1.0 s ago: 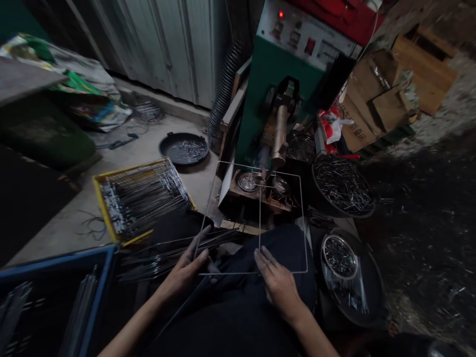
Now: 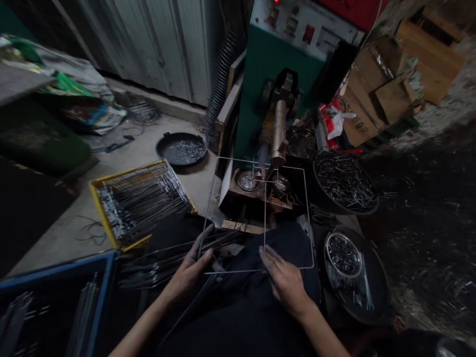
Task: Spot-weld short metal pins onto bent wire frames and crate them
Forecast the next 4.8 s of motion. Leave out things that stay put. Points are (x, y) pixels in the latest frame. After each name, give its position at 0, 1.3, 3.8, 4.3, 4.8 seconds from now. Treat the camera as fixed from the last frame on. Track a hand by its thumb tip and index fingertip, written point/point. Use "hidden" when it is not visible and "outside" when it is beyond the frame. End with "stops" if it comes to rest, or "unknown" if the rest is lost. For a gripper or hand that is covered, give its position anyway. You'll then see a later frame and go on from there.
bent rectangular wire frame: (258, 213) (261, 165) (265, 239) (258, 225) (252, 212)
left hand: (213, 249)/(210, 227) (227, 186)/(223, 170) (233, 249)/(230, 250) unknown
right hand: (275, 270)/(262, 249) (267, 203)/(270, 194) (319, 223)/(306, 232) (333, 245)/(335, 243) unknown

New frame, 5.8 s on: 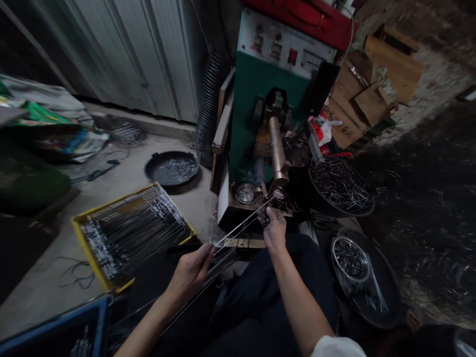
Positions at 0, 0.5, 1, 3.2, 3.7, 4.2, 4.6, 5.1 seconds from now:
bent rectangular wire frame: (239, 228) (239, 225) (237, 225) hidden hidden hidden (270, 214) (265, 208)
short metal pin: hidden hidden hidden hidden hidden (321, 234) (265, 224) (265, 213)

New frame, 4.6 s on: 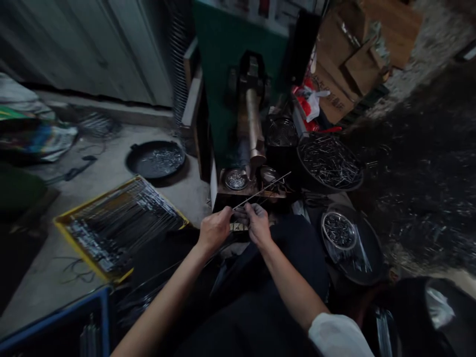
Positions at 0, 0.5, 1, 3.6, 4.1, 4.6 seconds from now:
bent rectangular wire frame: (253, 196) (247, 191) (250, 183) hidden hidden hidden
short metal pin: (248, 206) (246, 195) (249, 187) hidden hidden hidden
left hand: (229, 214)/(230, 218) (228, 206)/(230, 211) (232, 198)/(233, 203) (14, 255)/(31, 256) (74, 249)/(84, 250) (138, 276)/(143, 272)
right hand: (246, 203)/(246, 209) (245, 195)/(245, 201) (249, 186)/(249, 191) (224, 273)/(225, 271) (226, 272)/(230, 276) (230, 270)/(231, 272)

